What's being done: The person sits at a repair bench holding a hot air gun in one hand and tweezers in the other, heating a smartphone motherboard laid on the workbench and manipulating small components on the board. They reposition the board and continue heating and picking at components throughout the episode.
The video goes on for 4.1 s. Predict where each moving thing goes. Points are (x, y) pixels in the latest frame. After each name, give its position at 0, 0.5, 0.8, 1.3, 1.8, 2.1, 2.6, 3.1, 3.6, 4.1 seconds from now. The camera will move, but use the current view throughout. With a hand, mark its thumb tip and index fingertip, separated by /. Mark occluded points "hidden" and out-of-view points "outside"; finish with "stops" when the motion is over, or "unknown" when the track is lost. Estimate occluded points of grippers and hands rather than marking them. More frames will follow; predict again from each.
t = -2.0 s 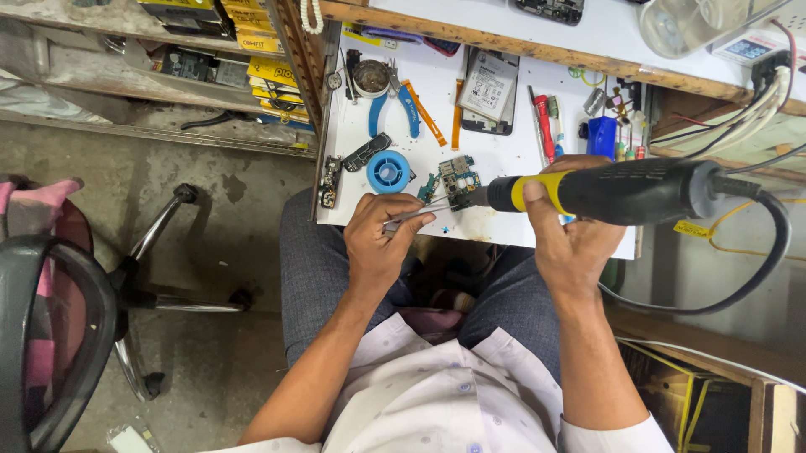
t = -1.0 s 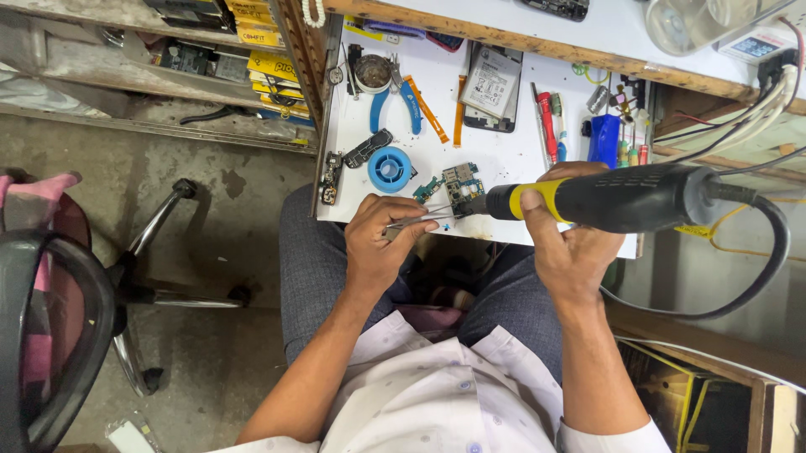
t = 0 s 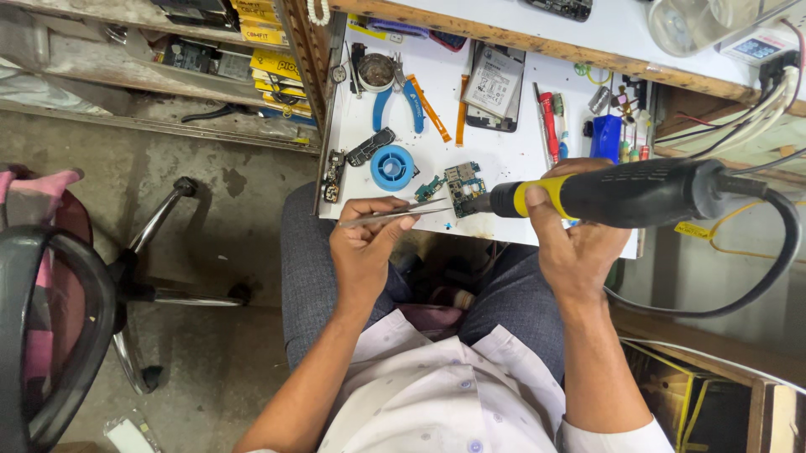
metal tweezers: (397, 214) (397, 225) (410, 226) (418, 226) (425, 227) stops
left hand: (407, 221)/(389, 209) (411, 228)/(404, 219) (424, 232)/(417, 222) (433, 229)/(423, 222) (443, 229)/(432, 221) (443, 228)/(431, 219) (442, 227)/(430, 218) (442, 227)/(432, 220) stops

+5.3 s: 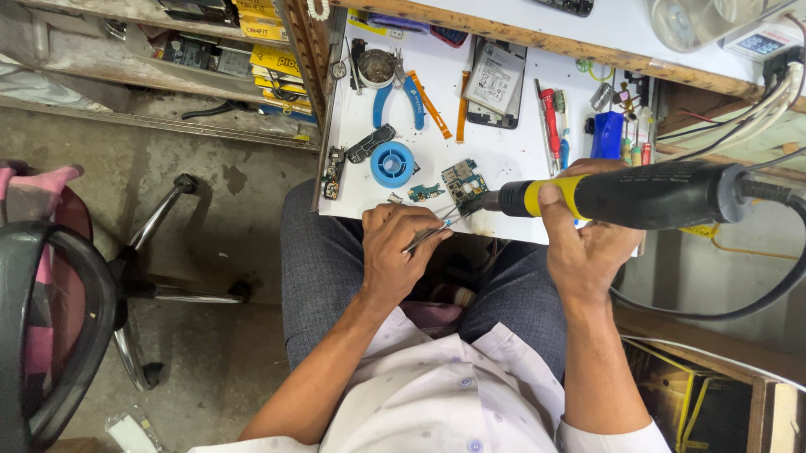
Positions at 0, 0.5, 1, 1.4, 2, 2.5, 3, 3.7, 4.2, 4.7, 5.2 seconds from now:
black and yellow hot air gun: (615, 196) (617, 197) (614, 198) (618, 198) (637, 199) (649, 202) (656, 207) (751, 274) (745, 292) (748, 303) (712, 291)
metal tweezers: (431, 232) (431, 233) (436, 234) (439, 233) (436, 223) (432, 211) (432, 211) (428, 202) (460, 173) (486, 198) (366, 198)
small black square chip: hidden hidden hidden hidden (472, 200) (470, 194) (465, 194) (465, 189) (501, 159) (522, 170) (522, 170)
left hand: (449, 234)/(438, 225) (450, 233)/(439, 226) (450, 235)/(442, 229) (453, 234)/(444, 230) (451, 225)/(441, 217) (445, 216)/(431, 207) (445, 211)/(433, 208) (443, 203)/(433, 199) (468, 174)/(461, 170) (489, 202)/(490, 197) (376, 202)/(361, 195)
right hand: (548, 189)/(566, 185) (548, 188)/(566, 184) (546, 189)/(565, 184) (550, 190)/(569, 184) (566, 186)/(584, 186) (579, 186)/(592, 187) (590, 188)/(607, 183) (763, 275)/(768, 260) (740, 284)/(754, 276) (746, 293)/(763, 286) (699, 280)/(713, 268)

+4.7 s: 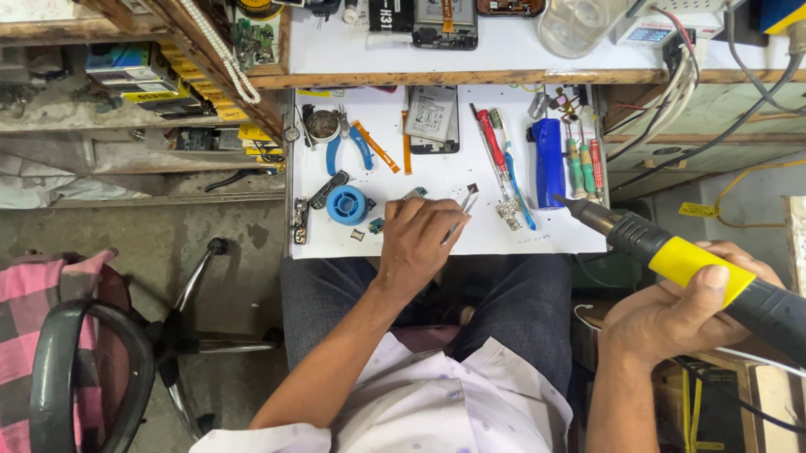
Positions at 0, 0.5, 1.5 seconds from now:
black and yellow hot air gun: (728, 282) (692, 274) (594, 220)
metal tweezers: (458, 218) (353, 236) (402, 257)
left hand: (465, 220)/(460, 216) (362, 239)/(348, 234) (409, 258)/(395, 258)
right hand: (716, 272)/(745, 262) (672, 266)/(692, 250) (538, 217)/(570, 197)

